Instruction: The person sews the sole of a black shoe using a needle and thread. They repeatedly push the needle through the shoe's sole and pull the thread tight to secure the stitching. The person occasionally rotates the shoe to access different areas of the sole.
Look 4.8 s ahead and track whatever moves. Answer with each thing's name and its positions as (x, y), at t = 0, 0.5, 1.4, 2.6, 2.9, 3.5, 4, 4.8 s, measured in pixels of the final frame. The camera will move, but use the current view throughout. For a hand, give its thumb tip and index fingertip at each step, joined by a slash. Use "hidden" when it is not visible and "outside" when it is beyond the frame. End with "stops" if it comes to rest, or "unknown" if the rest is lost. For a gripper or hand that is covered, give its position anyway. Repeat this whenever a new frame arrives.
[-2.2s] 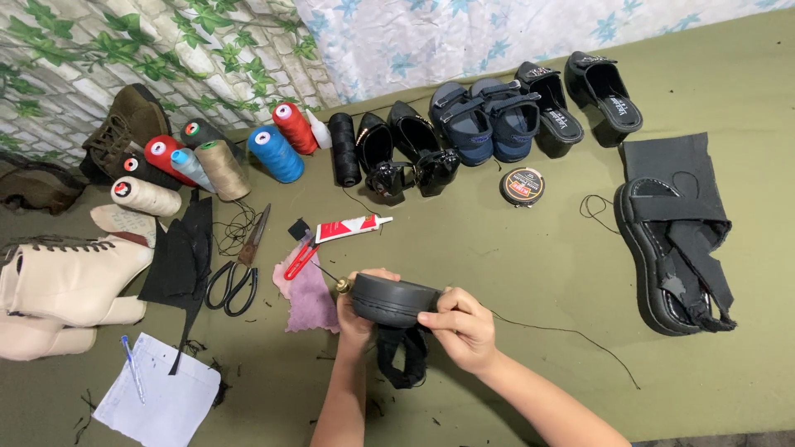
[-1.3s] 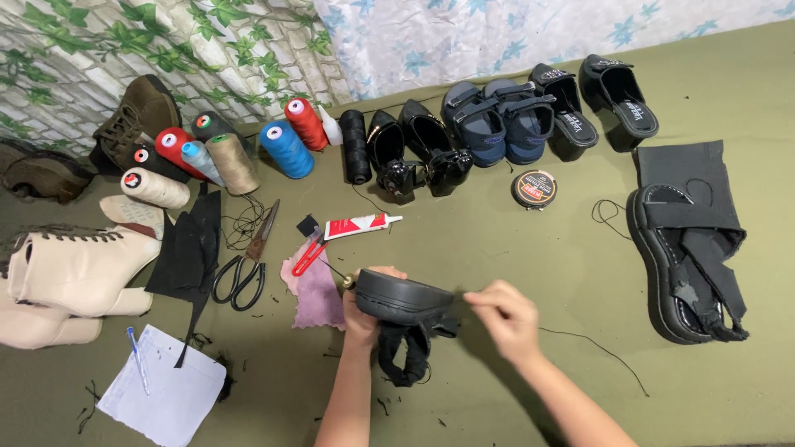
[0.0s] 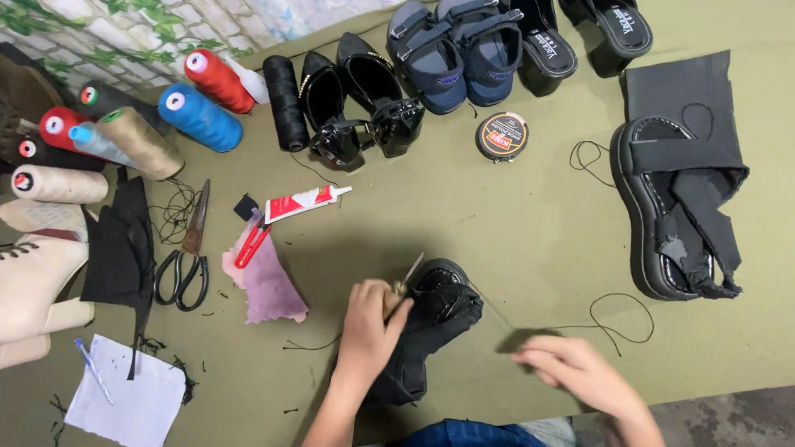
black platform sandal: (420, 329) (414, 319) (400, 337) (431, 317) (427, 318) (426, 341) (433, 323) (438, 317)
wooden-handled stitching awl: (396, 293) (398, 334) (340, 334) hidden hidden (399, 332) (416, 335) (417, 344)
long black sewing thread: (559, 328) (575, 293) (575, 293) (575, 293) (592, 321) (585, 312) stops
left hand: (407, 301)/(386, 314) (407, 340)/(402, 339) (372, 342)/(359, 349) unknown
right hand: (525, 353)/(516, 369) (777, 364)/(756, 363) (435, 336)/(437, 334) (502, 285)/(507, 282) (461, 317)/(458, 302) (444, 350)/(428, 347) (449, 337)/(432, 343) (454, 333)/(437, 341)

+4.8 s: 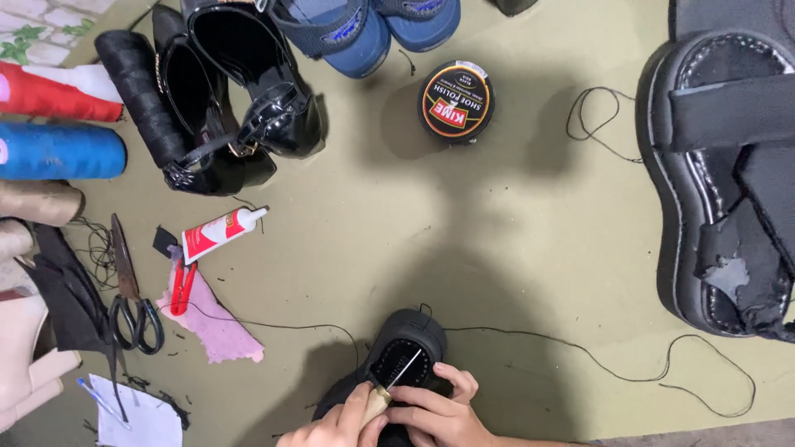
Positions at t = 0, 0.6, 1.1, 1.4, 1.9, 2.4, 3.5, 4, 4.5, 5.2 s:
black platform sandal: (391, 385) (390, 378) (392, 377) (394, 376) (395, 376) (394, 376) (400, 376) (377, 420) outside outside
wooden-handled stitching awl: (379, 399) (382, 401) (385, 397) (388, 395) (392, 390) (395, 388) (401, 368) (334, 443) outside outside
long black sewing thread: (584, 349) (584, 349) (584, 349) (584, 349) (584, 349) (584, 349) (584, 349) (584, 349) (471, 276) (442, 253)
left hand: (381, 412)/(361, 382) (388, 409)/(365, 386) (394, 406)/(366, 380) (396, 404)/(369, 375) (400, 400)/(373, 370) (399, 399)/(375, 369) (401, 389)/(382, 376) outside/(332, 426) outside outside
right hand: (408, 411)/(391, 418) (405, 409)/(396, 420) (409, 404)/(397, 419) (409, 404)/(401, 419) (405, 402)/(401, 417) (410, 402)/(400, 417) (431, 421)/(418, 425) outside/(371, 382) outside outside

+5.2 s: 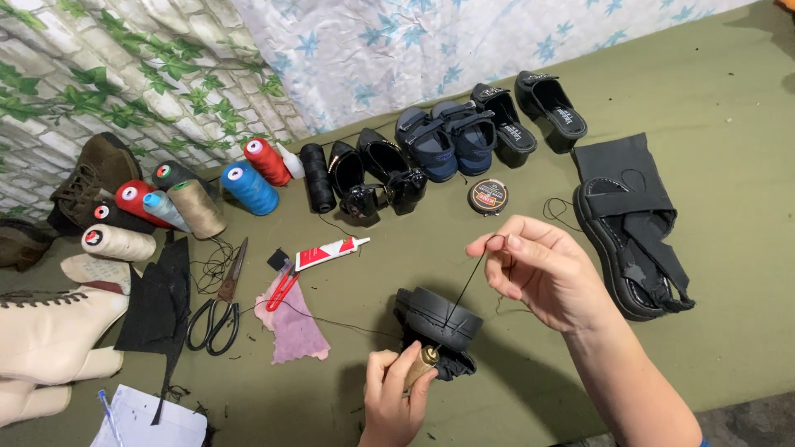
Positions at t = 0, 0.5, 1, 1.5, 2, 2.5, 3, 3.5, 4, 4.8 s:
black platform sandal: (436, 333) (429, 316) (431, 310) (441, 320) (442, 320) (442, 323) (439, 325) (423, 322) stops
wooden-handled stitching awl: (424, 360) (415, 338) (419, 333) (434, 339) (432, 337) (432, 341) (428, 344) (406, 340) stops
long black sewing thread: (487, 248) (467, 272) (460, 274) (475, 293) (481, 281) (486, 295) (476, 301) (453, 292) (451, 279) (450, 292)
left hand: (429, 369)/(415, 346) (413, 354)/(412, 326) (416, 344)/(420, 318) (420, 344)/(441, 336) (417, 342)/(439, 338) (415, 345)/(440, 339) (411, 344)/(435, 340) (389, 337)/(422, 333) (392, 339)/(426, 337) (392, 341)/(427, 341)
right hand: (506, 242)/(501, 254) (474, 272)/(467, 267) (463, 279)/(471, 268) (482, 289)/(472, 263) (486, 283)/(473, 255) (492, 287)/(473, 262) (484, 297)/(457, 271) (447, 289)/(452, 293) (444, 278)/(445, 264) (452, 281)/(435, 261)

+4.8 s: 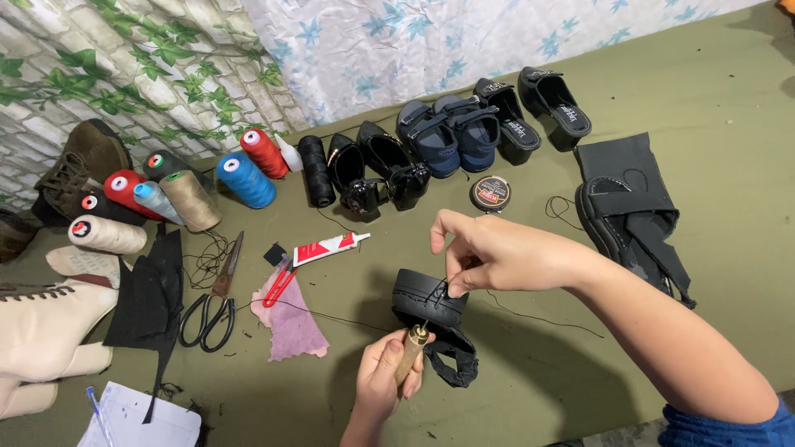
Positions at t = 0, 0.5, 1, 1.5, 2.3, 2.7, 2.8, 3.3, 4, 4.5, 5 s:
black platform sandal: (431, 324) (423, 321) (420, 305) (413, 291) (396, 279) (399, 282) (399, 283) (398, 286) (398, 280) (401, 275) (391, 278)
wooden-handled stitching awl: (415, 341) (405, 339) (400, 326) (396, 317) (382, 305) (384, 315) (384, 317) (386, 320) (387, 321) (387, 318) (378, 321)
long black sewing thread: (452, 288) (442, 283) (425, 260) (338, 307) (329, 307) stops
left hand: (397, 338)/(432, 339) (388, 333)/(425, 337) (385, 318)/(422, 323) (381, 308)/(412, 329) (365, 308)/(402, 298) (370, 317)/(401, 316) (372, 318)/(402, 318) (370, 323)/(403, 314) (371, 320)/(408, 318) (373, 319)/(404, 318) (364, 320)/(398, 316)
right hand: (464, 278)/(447, 258) (445, 284)/(436, 274) (448, 274)/(426, 264) (418, 283)/(413, 248) (392, 268)/(386, 230) (394, 270)/(388, 233) (396, 271)/(389, 234) (397, 270)/(396, 232) (394, 268)/(399, 227) (396, 263)/(445, 212) (389, 263)/(440, 213)

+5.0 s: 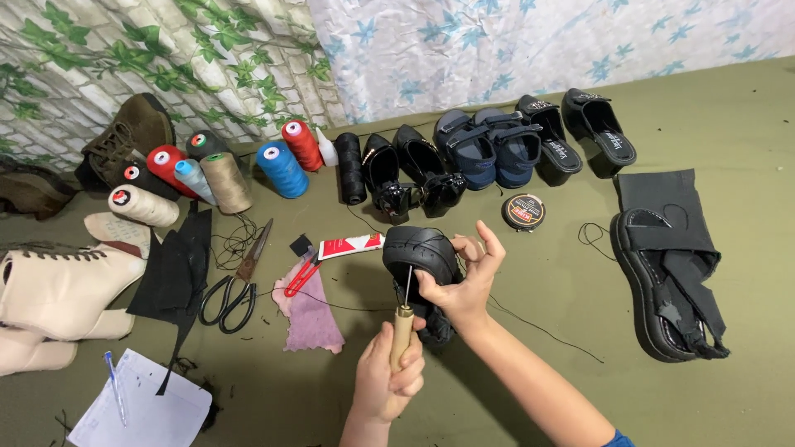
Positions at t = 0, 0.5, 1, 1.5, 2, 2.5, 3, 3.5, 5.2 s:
black platform sandal: (422, 284) (440, 259) (448, 271) (463, 290) (462, 311) (471, 297) (446, 325) (427, 331) (452, 314)
wooden-handled stitching awl: (402, 325) (398, 340) (397, 332) (404, 337) (407, 346) (133, 425) (409, 285) (406, 290) (480, 319)
long black sewing thread: (354, 308) (366, 309) (373, 297) (384, 302) (384, 318) (348, 355) (535, 326) (492, 305) hidden
left hand: (388, 322)/(422, 323) (382, 335)/(416, 332) (390, 344)/(403, 331) (396, 354)/(395, 325) (394, 357)/(408, 334) (161, 428)/(159, 416) (416, 292)/(427, 272) (413, 296)/(408, 313) (473, 310)/(481, 288)
right hand: (422, 269)/(479, 226) (436, 242)/(488, 206) (453, 253)/(498, 206) (474, 265)/(509, 217) (463, 286)/(497, 222) (496, 268)/(531, 232) (466, 319)/(508, 286) (484, 326)/(479, 338) unknown

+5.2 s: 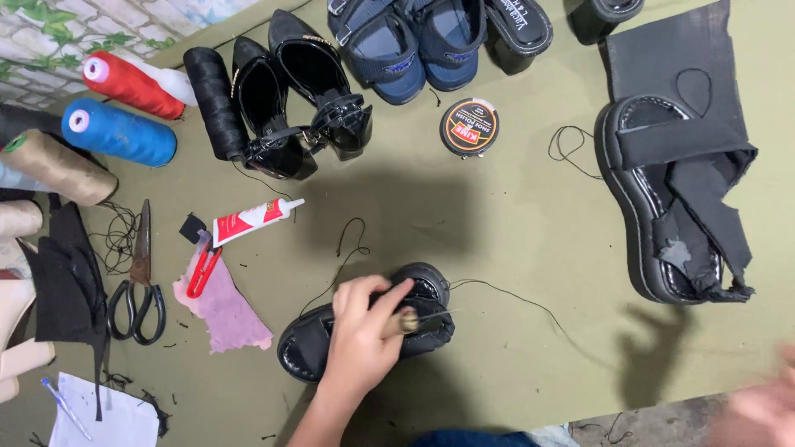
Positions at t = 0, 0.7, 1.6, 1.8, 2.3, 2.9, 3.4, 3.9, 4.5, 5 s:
black platform sandal: (366, 325) (375, 326) (377, 319) (377, 319) (369, 327) (353, 366) outside outside outside outside
wooden-handled stitching awl: (404, 323) (395, 299) (380, 304) (380, 300) (383, 302) (208, 344) (127, 418) outside (126, 412) (128, 426)
long black sewing thread: hidden (544, 328) (504, 293) (500, 295) (491, 297) (424, 344) (289, 417) outside (307, 435) (305, 442)
left hand: (396, 309)/(404, 281) (424, 304)/(412, 313) (407, 308)/(397, 319) (411, 304)/(395, 314) (411, 294)/(400, 305) (245, 346)/(262, 351) (127, 438)/(162, 431) outside (145, 414)/(180, 413) (154, 413)/(179, 421)

